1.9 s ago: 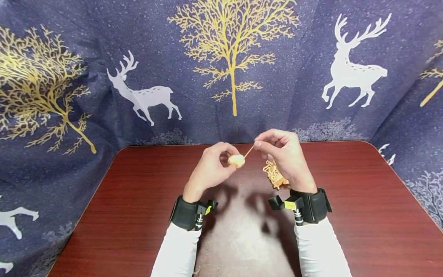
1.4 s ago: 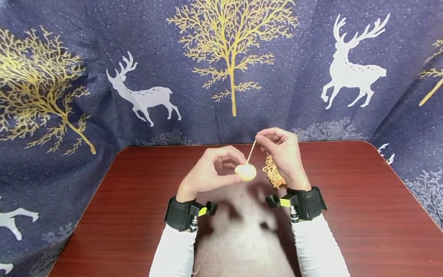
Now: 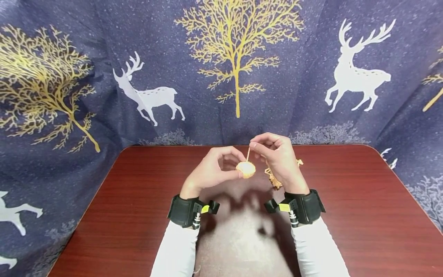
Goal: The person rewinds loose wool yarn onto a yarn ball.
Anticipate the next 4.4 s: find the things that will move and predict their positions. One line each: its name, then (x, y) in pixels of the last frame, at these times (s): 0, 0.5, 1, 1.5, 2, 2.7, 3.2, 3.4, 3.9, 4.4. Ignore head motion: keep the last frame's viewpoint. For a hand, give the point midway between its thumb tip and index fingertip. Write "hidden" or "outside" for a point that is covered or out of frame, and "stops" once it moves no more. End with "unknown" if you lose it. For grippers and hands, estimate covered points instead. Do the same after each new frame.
small yellow yarn ball: (246, 169) (234, 141) (239, 153) (246, 166) (235, 142) (228, 143) (237, 171) (241, 183) (227, 153) (217, 133)
tangle of loose yellow yarn: (276, 175) (289, 164) (288, 165) (275, 175) (289, 165) (271, 172) (271, 172) (272, 172) (274, 173) (286, 163)
left hand: (244, 169) (229, 142) (238, 152) (244, 165) (229, 142) (227, 143) (238, 172) (240, 182) (220, 152) (214, 135)
right hand: (250, 144) (241, 154) (243, 151) (249, 145) (241, 149) (244, 147) (255, 138) (256, 137) (252, 145) (238, 170)

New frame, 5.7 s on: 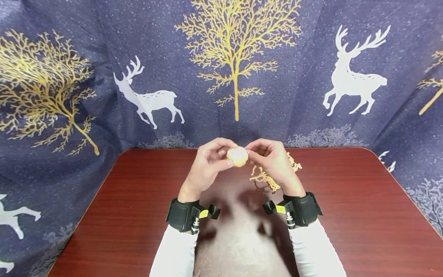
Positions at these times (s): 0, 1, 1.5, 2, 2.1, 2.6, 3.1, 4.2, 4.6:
small yellow yarn ball: (238, 156) (226, 142) (201, 134) (197, 134) (207, 136) (234, 147) (229, 145) (229, 147) (235, 162)
tangle of loose yellow yarn: (270, 176) (285, 167) (278, 178) (280, 174) (280, 174) (274, 175) (269, 178) (278, 174) (274, 179)
left hand: (235, 156) (223, 142) (199, 134) (194, 135) (205, 137) (230, 146) (225, 144) (228, 147) (236, 162)
right hand: (245, 152) (236, 158) (249, 162) (288, 167) (285, 166) (241, 151) (239, 154) (236, 159) (241, 155)

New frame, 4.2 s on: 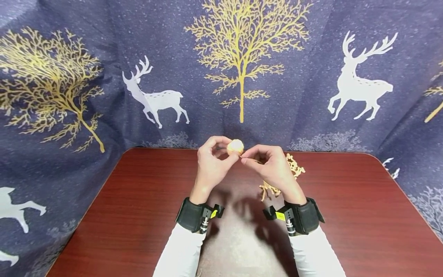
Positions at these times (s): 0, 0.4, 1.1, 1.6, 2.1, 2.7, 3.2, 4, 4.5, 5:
small yellow yarn ball: (235, 148) (240, 163) (236, 147) (241, 159) (250, 176) (234, 149) (245, 174) (235, 147) (241, 167) (244, 165)
left hand: (234, 148) (241, 163) (233, 146) (241, 160) (249, 174) (232, 148) (246, 172) (234, 146) (243, 168) (242, 164)
right hand: (242, 160) (247, 156) (243, 159) (248, 156) (251, 154) (242, 163) (253, 153) (241, 162) (249, 154) (251, 153)

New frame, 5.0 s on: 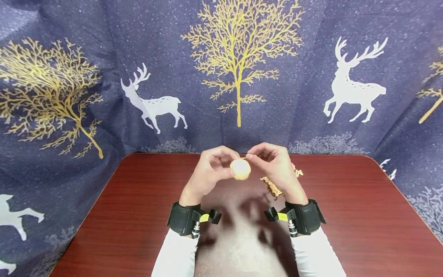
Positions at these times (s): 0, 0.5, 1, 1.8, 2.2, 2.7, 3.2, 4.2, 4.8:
small yellow yarn ball: (240, 168) (227, 149) (237, 167) (231, 150) (230, 148) (230, 146) (229, 146) (233, 147) (238, 161)
tangle of loose yellow yarn: (277, 183) (286, 174) (276, 185) (287, 173) (286, 173) (287, 173) (286, 172) (287, 173) (276, 184)
left hand: (239, 167) (224, 148) (238, 168) (225, 149) (223, 143) (224, 144) (228, 146) (228, 148) (238, 162)
right hand: (247, 156) (237, 166) (247, 158) (241, 161) (238, 164) (238, 164) (238, 163) (239, 162) (248, 155)

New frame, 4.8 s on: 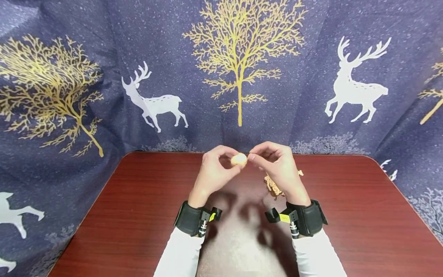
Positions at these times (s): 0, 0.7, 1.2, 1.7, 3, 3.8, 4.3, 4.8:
small yellow yarn ball: (239, 161) (243, 161) (229, 144) (239, 164) (229, 145) (243, 183) (238, 154) (236, 149)
tangle of loose yellow yarn: (277, 184) (277, 184) (285, 176) (271, 186) (270, 190) (268, 192) stops
left hand: (239, 162) (240, 161) (226, 144) (239, 165) (225, 144) (242, 181) (236, 150) (232, 147)
right hand: (250, 155) (249, 154) (238, 163) (251, 154) (243, 158) (253, 154) (243, 160) (243, 160)

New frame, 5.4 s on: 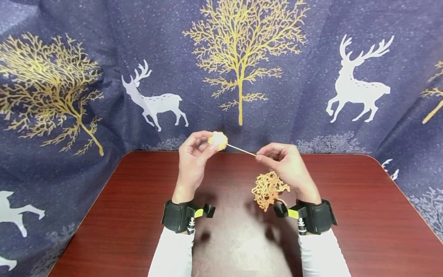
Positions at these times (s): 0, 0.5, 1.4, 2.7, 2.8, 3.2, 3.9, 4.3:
small yellow yarn ball: (218, 141) (216, 141) (240, 157) (247, 183) (246, 179) (242, 163) (233, 144) (230, 145)
tangle of loose yellow yarn: (269, 190) (281, 187) (279, 191) (279, 189) (279, 188) (278, 190) stops
left hand: (214, 141) (212, 141) (235, 155) (247, 178) (245, 172) (239, 162) (229, 142) (229, 144)
right hand: (257, 157) (304, 155) (245, 160) (259, 149) (258, 149) (253, 152) (242, 161) (242, 162)

